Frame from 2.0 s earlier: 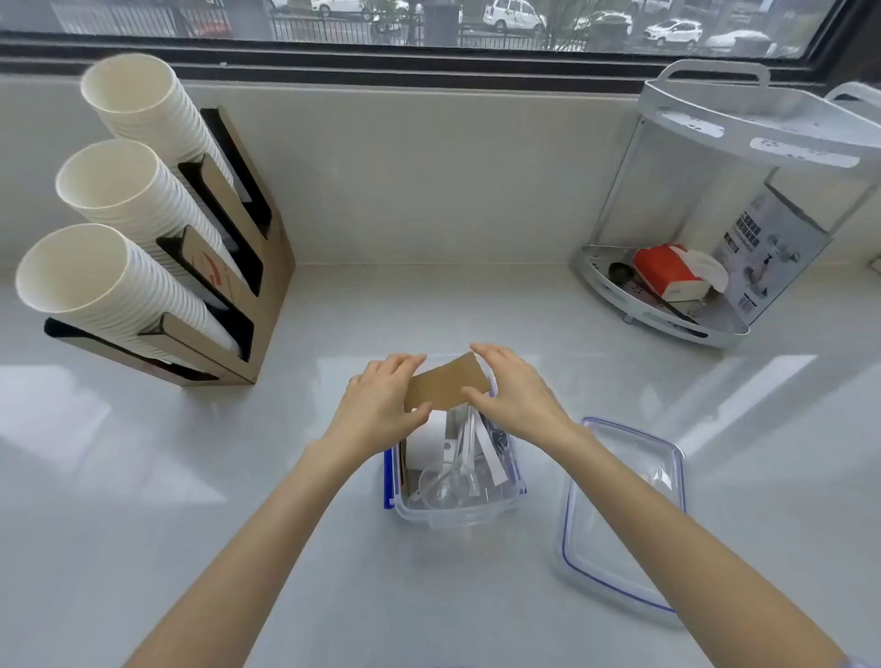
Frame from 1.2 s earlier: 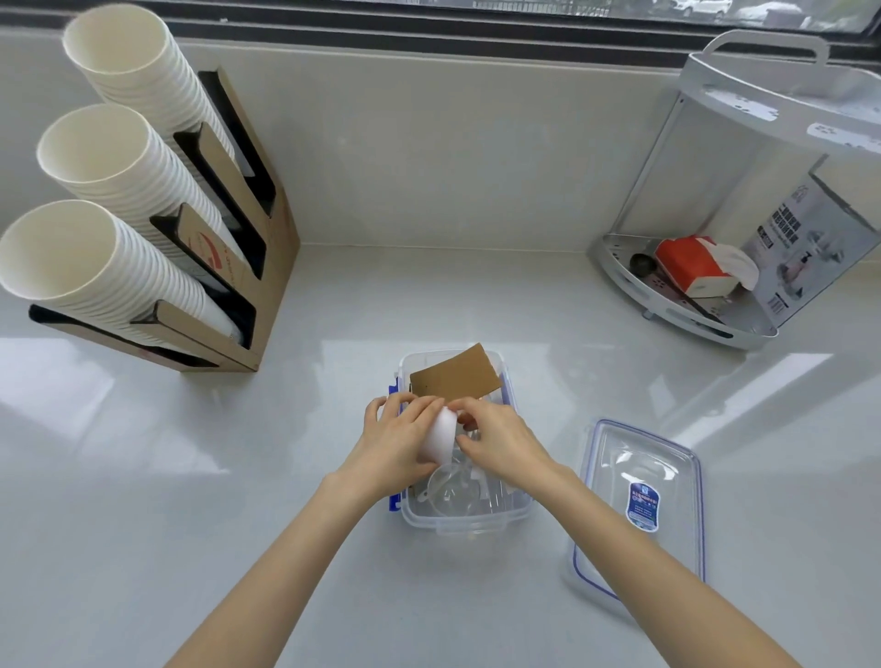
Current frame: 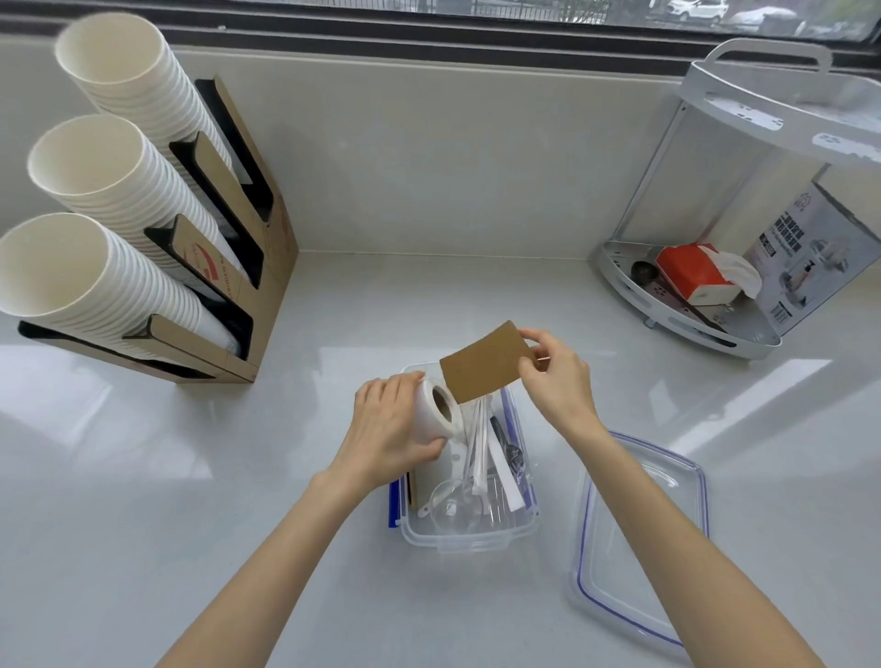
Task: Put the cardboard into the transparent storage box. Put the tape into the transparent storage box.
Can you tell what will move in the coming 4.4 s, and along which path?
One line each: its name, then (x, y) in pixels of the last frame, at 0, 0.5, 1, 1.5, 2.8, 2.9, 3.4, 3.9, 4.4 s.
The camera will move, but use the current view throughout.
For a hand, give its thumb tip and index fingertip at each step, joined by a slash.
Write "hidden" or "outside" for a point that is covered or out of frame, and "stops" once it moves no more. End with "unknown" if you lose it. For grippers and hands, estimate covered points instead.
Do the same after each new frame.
brown cardboard sleeve: (486, 362) (513, 347) (533, 375) (536, 447) (545, 421) (544, 424) (535, 447) (529, 461) (531, 475)
white tape roll: (435, 409) (443, 396) (446, 392) (437, 376) (449, 398) (448, 403) (438, 407) stops
small clear plastic cup: hidden hidden hidden hidden (486, 353) (485, 356) (479, 373) (473, 384) (474, 397)
left hand: (451, 432)/(425, 365) (455, 412)/(431, 355) (454, 415)/(425, 355) (445, 406)/(421, 347) (458, 422)/(437, 364) (457, 424)/(437, 370) (435, 422)/(413, 366) (414, 457)/(383, 394) (456, 474)/(446, 458)
right hand: (527, 356)/(510, 328) (556, 344)/(548, 319) (586, 339)/(567, 346) (477, 383)/(469, 366) (513, 337)/(511, 343) (510, 342)/(508, 348) (501, 361)/(499, 368) (495, 373)/(495, 380) (496, 385)/(496, 393)

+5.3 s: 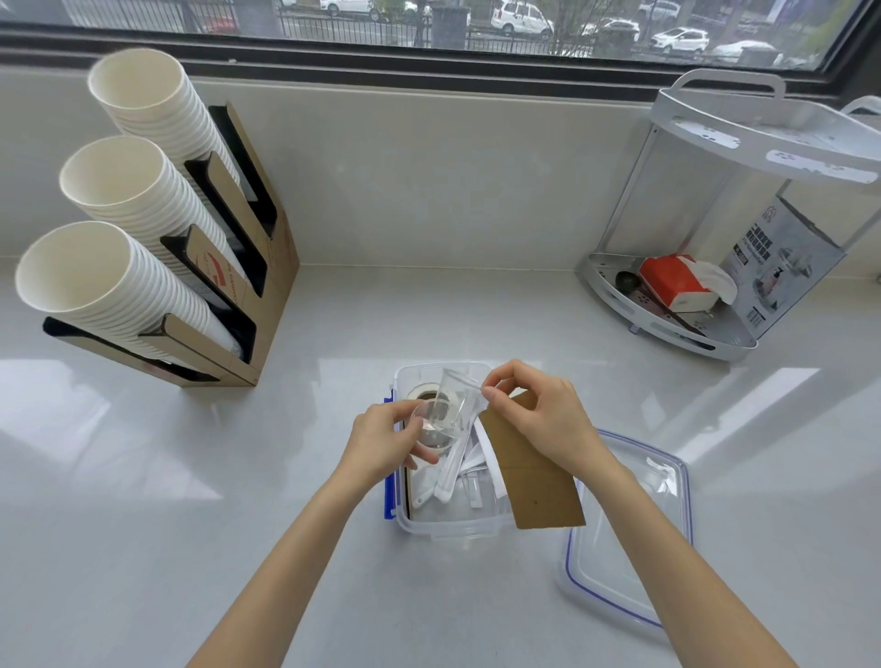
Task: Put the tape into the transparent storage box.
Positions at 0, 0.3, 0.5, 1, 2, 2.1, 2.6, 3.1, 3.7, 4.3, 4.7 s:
brown cardboard sleeve: (531, 471) (538, 469) (526, 472) (502, 405) (483, 425) (483, 428) (452, 406) (506, 393) (502, 406) (450, 432) (413, 454)
small clear plastic cup: (457, 395) (446, 402) (440, 408) (435, 416) (440, 412) (439, 412) (410, 401) (415, 416) (449, 445) hidden hidden
small clear plastic cup: (436, 423) (437, 421) (437, 418) (436, 419) (440, 414) (439, 414) (410, 403) (415, 418) (449, 448) hidden hidden
left hand: (418, 412)/(434, 402) (413, 420)/(433, 402) (408, 423)/(439, 403) (408, 433)/(428, 391) (468, 411)/(452, 385) (467, 416)/(450, 382) (431, 401)/(413, 370) (429, 433)/(407, 393) (465, 455)/(442, 406) (442, 449)/(432, 391) (417, 454)/(389, 401)
right hand: (485, 389)/(483, 394) (472, 411)/(468, 412) (462, 414)/(455, 413) (532, 323)/(517, 326) (493, 338)/(480, 342) (491, 340)/(481, 343) (467, 399)/(469, 392) (523, 383)/(522, 381) (516, 397)/(512, 396) (461, 422)/(463, 421) (429, 442)/(433, 434)

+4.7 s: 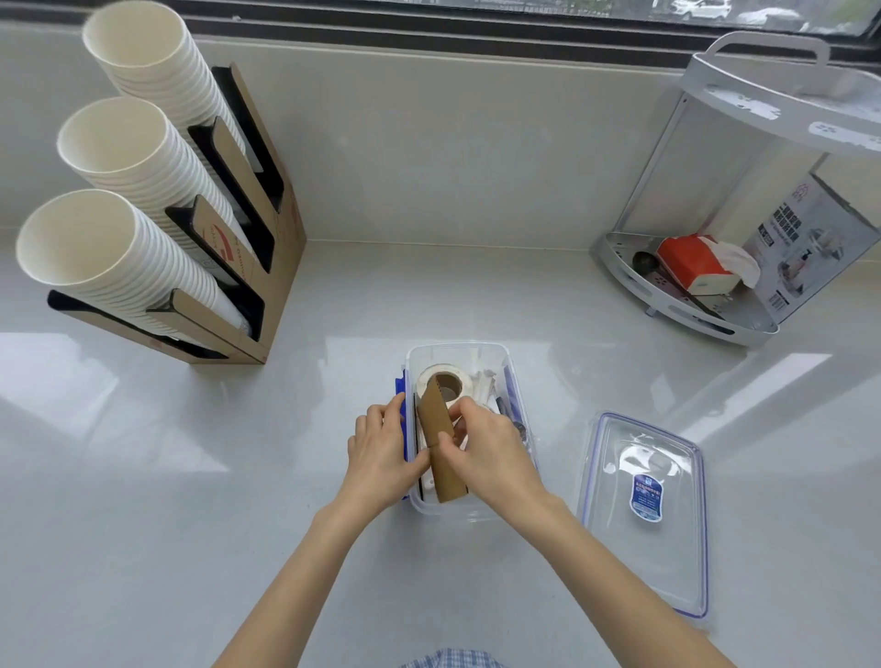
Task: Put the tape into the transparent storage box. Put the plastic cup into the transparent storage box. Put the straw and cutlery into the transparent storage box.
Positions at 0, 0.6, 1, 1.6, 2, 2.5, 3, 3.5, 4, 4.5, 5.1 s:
brown cardboard sleeve: (440, 441) (414, 446) (423, 446) stops
small clear plastic cup: hidden hidden (463, 428) (510, 386) (507, 389) (486, 387) (446, 396) (433, 397) (427, 397) (433, 397) (448, 430)
small clear plastic cup: hidden hidden (463, 431) (504, 392) (501, 395) (481, 392) (445, 403) (433, 404) (428, 404) (433, 403) hidden
small clear plastic cup: (491, 473) (491, 473) (491, 473) (491, 473) (476, 450) (459, 420) (444, 411) (433, 413) (429, 411) (434, 410) hidden
bunch of white wrapped straws: (483, 394) (483, 394) (483, 394) (483, 394) (483, 394) (483, 394) (483, 394) (478, 392) (475, 392) (502, 393) (542, 384)
left hand: (430, 436)/(401, 382) (418, 427)/(404, 390) (420, 427)/(403, 389) (487, 451)/(479, 422) (493, 449)/(491, 445) (468, 433)/(457, 384) (451, 420)/(440, 371) (444, 412)/(428, 363) (439, 409)/(423, 360) (445, 398)/(436, 360) (469, 450)/(454, 421)
right hand: (444, 424)/(447, 416) (430, 437)/(425, 441) (450, 439)/(464, 407) (520, 382)/(515, 380) (521, 387)/(513, 387) (504, 385)/(493, 386) (490, 387)/(475, 373) (459, 438)/(510, 400) (475, 435)/(509, 396) (496, 397)/(518, 383) (516, 387)/(523, 364)

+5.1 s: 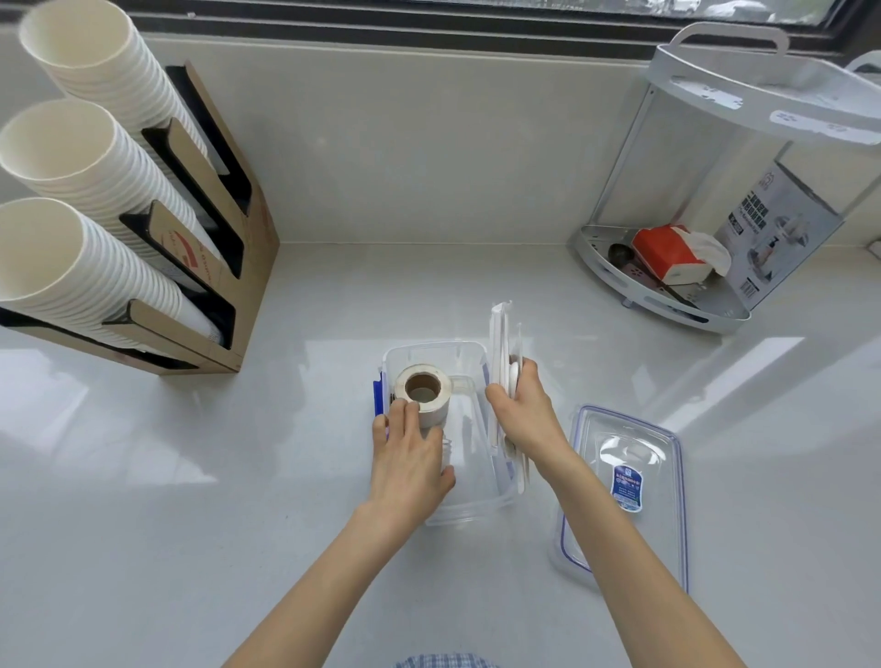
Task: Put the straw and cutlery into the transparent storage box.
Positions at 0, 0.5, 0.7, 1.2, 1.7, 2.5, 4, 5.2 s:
small clear plastic cup: (422, 434) (432, 457) (436, 466) stops
bunch of white wrapped straws: (504, 386) (490, 391) (466, 382) (433, 405) (406, 404) (365, 362) (471, 396) (480, 444)
white plastic spoon: hidden hidden hidden hidden (499, 422) hidden hidden (502, 400)
black wrapped plastic spork: hidden hidden hidden (470, 399) (503, 428) (479, 414) (544, 375) (518, 404)
left hand: (448, 451)/(433, 422) (448, 421)/(432, 387) (463, 370)/(465, 370) (440, 364)/(463, 358) (405, 356)/(426, 359) (359, 314)/(382, 326) (475, 358)/(483, 363) (508, 399)/(502, 394)
right hand: (493, 385)/(499, 361) (486, 403)/(478, 380) (469, 404)/(457, 377) (439, 397)/(433, 374) (496, 362)/(460, 356) (442, 414)/(441, 385) (519, 321)/(507, 328) (506, 367)/(479, 364)

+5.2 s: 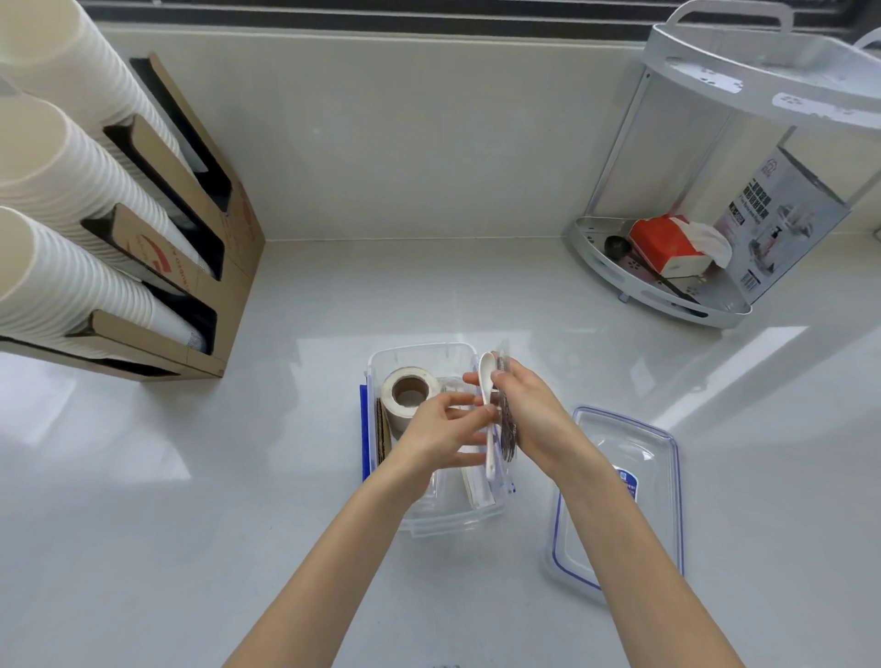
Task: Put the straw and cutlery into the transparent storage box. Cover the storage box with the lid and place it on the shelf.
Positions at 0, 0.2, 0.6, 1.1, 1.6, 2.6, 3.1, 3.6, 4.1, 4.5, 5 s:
white plastic spoon: (489, 406) (473, 416) (462, 412) (467, 422) hidden hidden hidden hidden hidden hidden hidden
black wrapped plastic spork: (505, 410) (503, 422) (520, 415) (505, 416) (476, 430) (451, 454) stops
clear lid with blue trim: (618, 499) (618, 499) (618, 499) (618, 499) (618, 499) (618, 499) (618, 499) (625, 502) (629, 490) (608, 428) (467, 413)
left hand: (494, 406)/(490, 399) (481, 419)/(486, 422) (467, 417)/(467, 419) (477, 441)/(480, 442) (434, 411)/(440, 405) (380, 426)/(370, 399) (467, 405)/(453, 372) (582, 471)/(549, 442) (588, 471)/(559, 449) (550, 410)/(528, 377) (411, 412)/(390, 384)
right hand: (493, 372)/(465, 369) (487, 383)/(458, 380) (510, 366)/(487, 358) (505, 375)/(493, 380) (476, 388)/(470, 369) (480, 407)/(468, 382) (568, 409)/(556, 391) (675, 473)/(682, 470) (676, 477)/(678, 476) (655, 410)/(656, 390) (514, 381)/(524, 355)

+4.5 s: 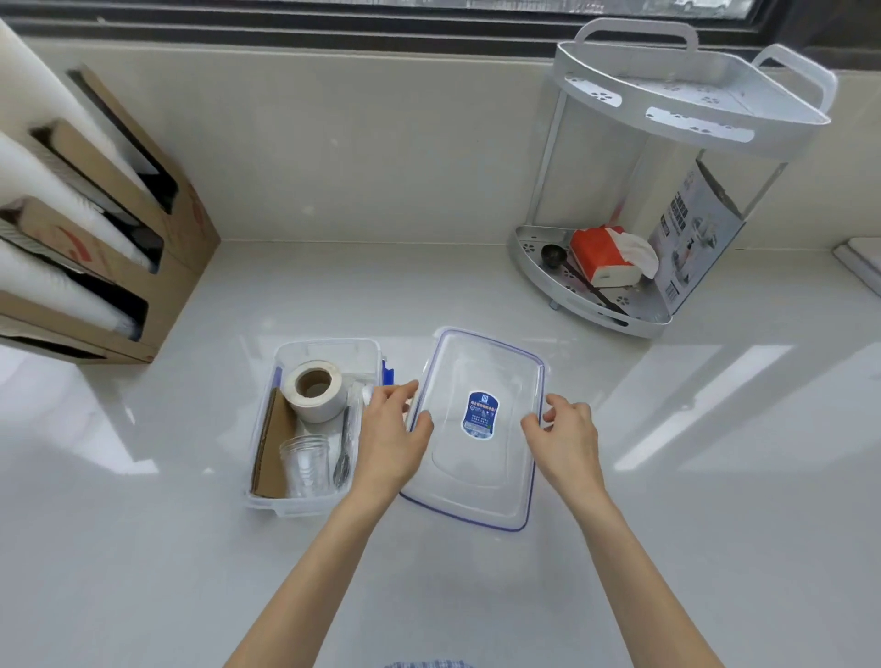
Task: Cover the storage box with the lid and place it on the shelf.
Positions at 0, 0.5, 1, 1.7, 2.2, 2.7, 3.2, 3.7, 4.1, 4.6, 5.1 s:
clear lid with blue trim: (476, 424) (343, 403) (320, 414) (324, 414) (323, 414) (321, 414) (321, 413) (384, 372) (500, 236) (699, 40) outside
clear storage box with blue latches: (321, 428) (321, 428) (321, 428) (320, 427) (320, 427) (318, 427) (318, 427) (384, 389) (500, 266) (695, 97) outside
left hand: (422, 403)/(412, 372) (289, 399)/(280, 373) (265, 414)/(259, 393) (271, 414)/(253, 404) (269, 418)/(245, 396) (265, 417)/(256, 399) (272, 416)/(259, 399) (337, 367)/(320, 351) (434, 238)/(415, 221) (583, 82)/(596, 63) outside
right hand: (531, 410)/(543, 392) (394, 375)/(416, 352) (369, 386)/(386, 367) (371, 387)/(384, 396) (375, 387)/(391, 401) (376, 385)/(391, 395) (361, 411)/(392, 397) (441, 366)/(446, 361) (569, 227)/(559, 233) (765, 33)/(735, 55) outside

